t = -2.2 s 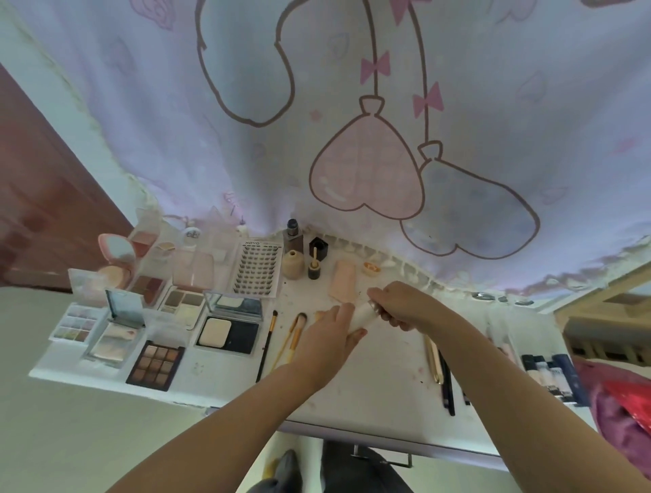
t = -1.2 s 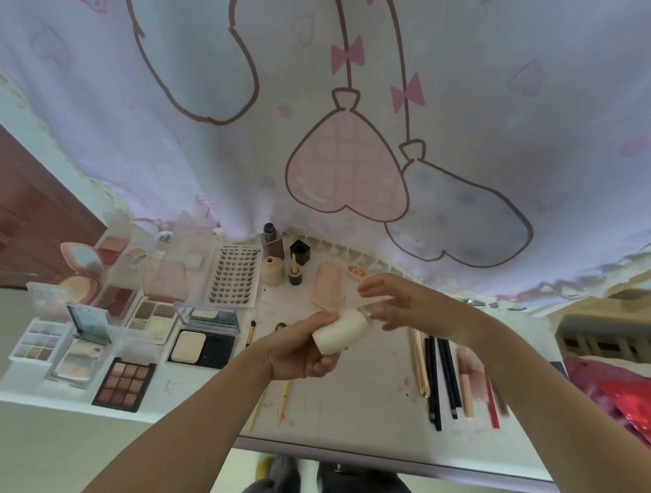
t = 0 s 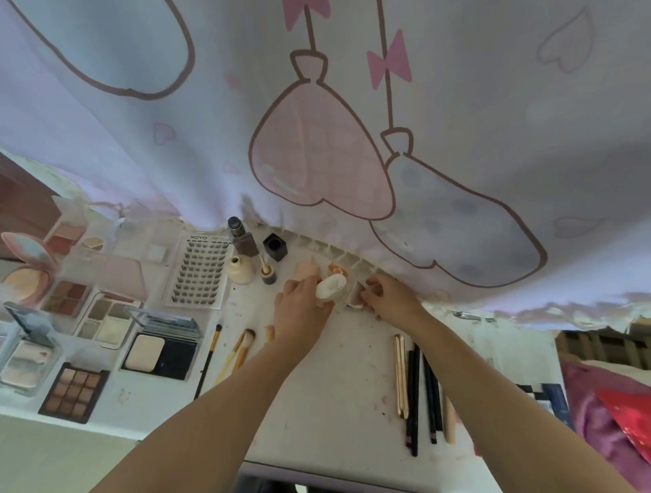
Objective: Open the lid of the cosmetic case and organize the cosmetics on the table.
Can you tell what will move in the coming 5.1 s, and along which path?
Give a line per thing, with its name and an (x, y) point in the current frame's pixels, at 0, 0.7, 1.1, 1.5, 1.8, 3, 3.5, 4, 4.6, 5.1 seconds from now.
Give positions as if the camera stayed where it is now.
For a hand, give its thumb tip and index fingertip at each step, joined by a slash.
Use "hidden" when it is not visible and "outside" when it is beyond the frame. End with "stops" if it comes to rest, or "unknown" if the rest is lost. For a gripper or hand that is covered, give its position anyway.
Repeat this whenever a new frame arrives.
gold mascara tube: (402, 384) (390, 388) (351, 354) (294, 388) (269, 408) (267, 424) (232, 422) (268, 375) (276, 362) (264, 372)
gold mascara wand: hidden hidden hidden hidden hidden (288, 433) (375, 400) (316, 402) (292, 377) (279, 380)
left hand: (331, 295)/(320, 279) (389, 364)/(373, 359) (350, 359)/(343, 372) (304, 388)/(295, 400) (283, 404)/(273, 412) (283, 405)/(277, 438) (247, 407)/(240, 437) (278, 374)/(278, 365) (285, 358)/(273, 334) (342, 389)/(332, 386)
right hand: (363, 290)/(365, 280) (383, 332)/(390, 330) (355, 325)/(366, 342) (305, 355)/(319, 388) (289, 377)/(291, 398) (300, 396)/(300, 412) (388, 389)/(382, 383) (325, 394)/(319, 401) (290, 374)/(304, 380) (375, 366)/(376, 374)

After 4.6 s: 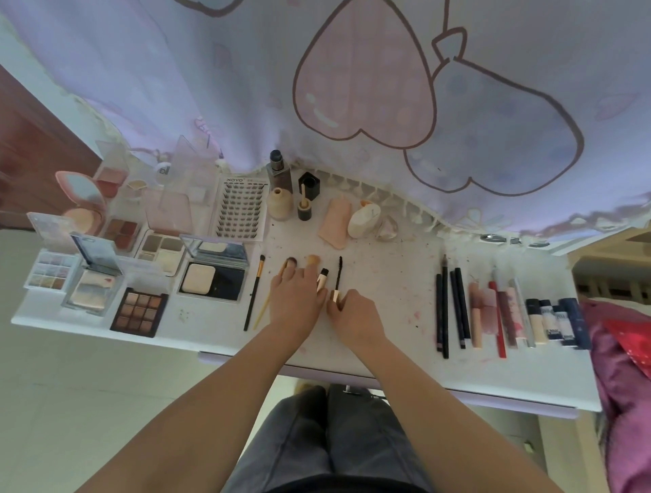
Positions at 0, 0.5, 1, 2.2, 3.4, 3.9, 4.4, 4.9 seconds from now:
gold mascara tube: (320, 282) (308, 287) stops
slim black makeup pencil: (438, 312) (438, 312) (438, 316) (316, 300) (332, 287) (348, 288) stops
slim black pencil cap: hidden hidden hidden (442, 250) (349, 279) (347, 286) stops
long black eyebrow pencil: (445, 308) (445, 308) (445, 308) (445, 308) (445, 308) (444, 305) (417, 276) (335, 308)
left hand: (326, 282)/(312, 263) (381, 303)/(371, 302) (443, 294)/(423, 289) (306, 300)/(310, 315) (339, 272)/(324, 268) (449, 285)/(429, 280) (403, 284)/(389, 287) (321, 314)/(322, 327)
right hand: (331, 295)/(343, 303) (409, 284)/(409, 293) (440, 269)/(440, 272) (437, 240)/(440, 247) (345, 279)/(359, 285) (444, 251)/(449, 263) (413, 246)/(429, 257) (448, 233)/(451, 243)

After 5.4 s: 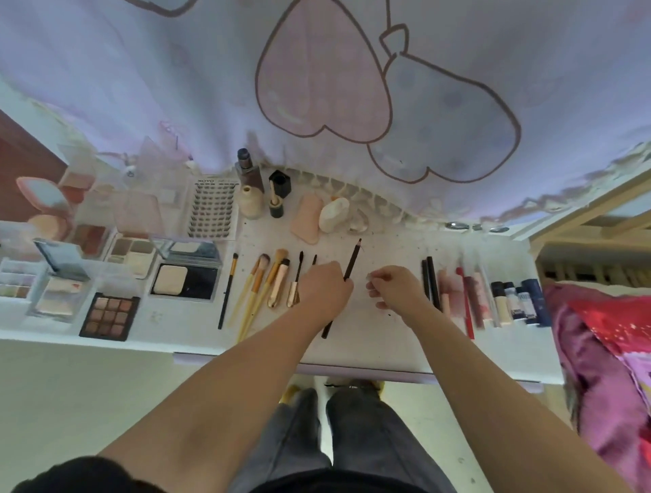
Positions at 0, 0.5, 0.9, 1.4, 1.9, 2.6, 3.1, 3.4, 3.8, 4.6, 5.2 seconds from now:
long black eyebrow pencil: (343, 287) (321, 283) (340, 271) stops
clear pencil cap: (370, 280) (335, 280) (337, 282) (338, 284) (338, 284) (338, 284) hidden hidden hidden hidden hidden
thin black eyeliner pen: (425, 280) (425, 280) (425, 280) (427, 288) (392, 267) (325, 271) (344, 261) (340, 259) (352, 265) stops
thin black eyeliner cap: hidden hidden hidden hidden hidden (371, 276) (367, 277) (353, 270) (360, 271) stops
thick black eyeliner pen: (433, 284) (433, 284) (433, 284) (433, 284) (433, 284) (433, 284) (433, 284) (433, 284) (433, 284) (432, 254) (375, 297)
left hand: (347, 274)/(336, 277) (328, 271)/(314, 266) (389, 271)/(375, 269) (421, 280)/(406, 278) (374, 272)/(365, 276) (322, 278)/(322, 284) (338, 271)/(329, 271) (331, 273)/(324, 272) (352, 270)/(341, 267) (410, 266)/(396, 270) (361, 300)/(354, 313)
right hand: (376, 278)/(368, 277) (337, 272)/(348, 280) (418, 252)/(418, 259) (417, 261)/(429, 271) (385, 242)/(395, 265) (380, 272)/(378, 273) (363, 280)/(374, 280) (347, 273)/(358, 280) (368, 262)/(377, 274) (410, 240)/(430, 249) (414, 253)/(412, 264)

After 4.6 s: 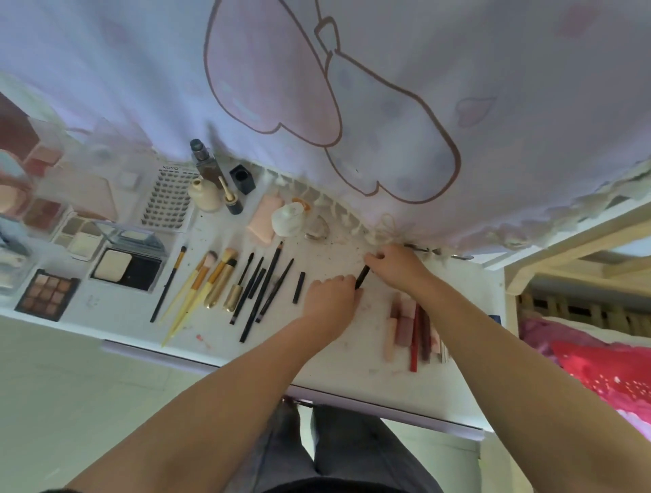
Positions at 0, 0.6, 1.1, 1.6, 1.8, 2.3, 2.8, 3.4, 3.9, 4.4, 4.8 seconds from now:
thick black eyeliner pen: (361, 278) (276, 320) (298, 288) (271, 269) (270, 304) stops
thick black eyeliner cap: hidden (333, 293) (324, 303) (290, 283) (296, 291) stops
peach lip gloss tube: (390, 338) (390, 338) (390, 338) (390, 338) (390, 338) (391, 312) (347, 295) (299, 305) (294, 306) (280, 293) (334, 298)
lip gloss wand with mauve handle: hidden hidden hidden hidden hidden hidden hidden hidden (296, 323) (373, 287) (369, 319)
left hand: (360, 283)/(348, 285) (296, 313)/(290, 325) (311, 291)/(307, 280) (288, 278)/(287, 277) (308, 279)/(303, 277) (388, 321)/(378, 304) (345, 291)/(338, 302) (312, 282)/(308, 311) (314, 281)/(306, 311) (293, 274)/(289, 302) (344, 289)/(331, 305)
right hand: (365, 255)/(382, 269) (360, 272)/(355, 283) (346, 298)/(352, 297) (301, 280)/(316, 286) (330, 272)/(339, 285) (395, 279)/(399, 279) (356, 263)/(362, 285) (333, 268)/(332, 301) (339, 282)/(338, 285) (398, 268)/(392, 275) (377, 316)/(369, 316)

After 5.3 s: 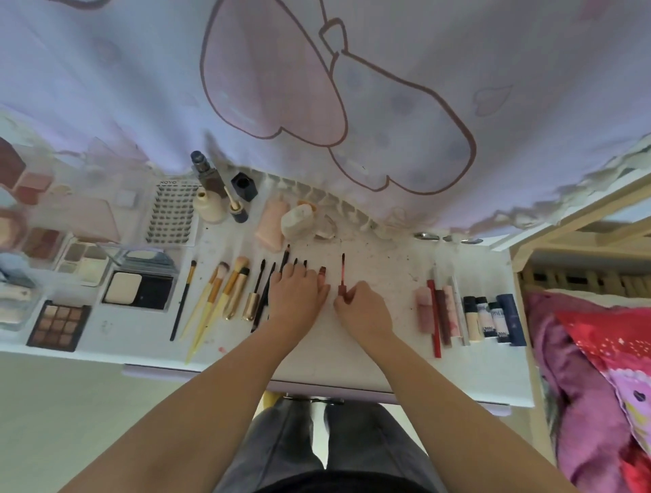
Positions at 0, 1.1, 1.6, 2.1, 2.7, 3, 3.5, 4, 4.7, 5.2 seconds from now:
short pink lip tint bottle: (425, 315) (420, 310) (368, 290) (342, 294) (354, 306) (355, 302) (330, 290) (344, 255) (348, 251) (348, 251)
pink lip tint applicator cap: hidden hidden hidden hidden hidden (374, 301) (413, 288) (376, 259) (370, 254) (370, 254)
red liner pen: (434, 319) (434, 319) (434, 319) (434, 319) (434, 319) (434, 319) (434, 319) (434, 319) (434, 319) (431, 293)
left hand: (325, 278)/(308, 274) (428, 306)/(400, 298) (365, 298)/(356, 306) (346, 288)/(342, 302) (355, 305)/(349, 315) (358, 298)/(352, 311) (325, 290)/(335, 303) (352, 260)/(349, 250) (351, 273)/(342, 264) (421, 294)/(405, 286)
right hand: (340, 290)/(350, 296) (416, 276)/(422, 281) (361, 272)/(367, 296) (349, 277)/(347, 286) (361, 301)/(360, 306) (366, 288)/(372, 307) (409, 293)/(403, 279) (373, 254)/(373, 255) (418, 264)/(406, 258) (425, 276)/(425, 281)

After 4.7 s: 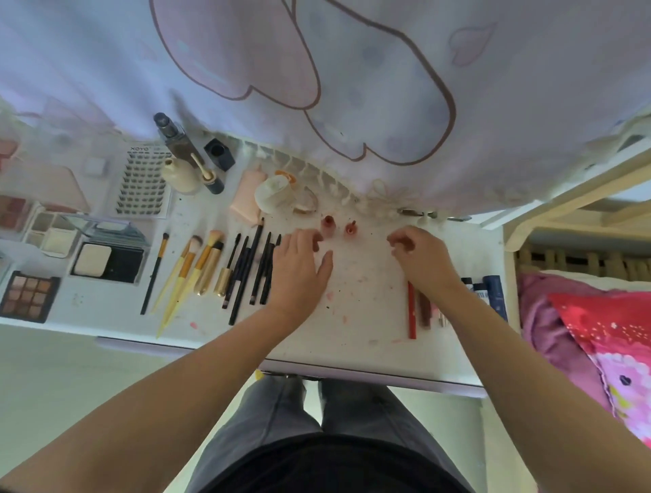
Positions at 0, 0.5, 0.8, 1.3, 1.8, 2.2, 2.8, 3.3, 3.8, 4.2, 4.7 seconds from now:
red liner pen: (412, 310) (409, 272) (371, 284) (301, 288) (316, 286) (307, 288) (316, 286) stops
red pen cap: hidden hidden hidden (396, 267) (349, 273) (325, 272) stops
dark red lip gloss tube: (424, 310) (424, 310) (424, 310) (424, 310) (424, 310) (424, 310) (424, 310) (395, 283) (351, 288) (340, 304) (345, 308)
lip gloss wand with clear handle: hidden hidden hidden hidden hidden hidden hidden hidden (365, 274) (359, 292) (365, 294)
left hand: (327, 250)/(318, 241) (404, 274)/(388, 264) (363, 282)/(354, 281) (303, 280)/(309, 272) (325, 262)/(311, 259) (319, 258)/(304, 251) (420, 283)/(405, 274) (393, 276)/(378, 266) (353, 277)/(350, 291) (342, 291)/(337, 295) (347, 296)/(344, 317)
right hand: (400, 242)/(389, 236) (409, 255)/(409, 260) (366, 263)/(375, 284) (402, 254)/(388, 257) (354, 269)/(357, 269) (324, 263)/(339, 270) (415, 238)/(428, 240) (388, 250)/(404, 256) (366, 263)/(365, 270) (351, 285)/(353, 288) (362, 292)/(359, 290)

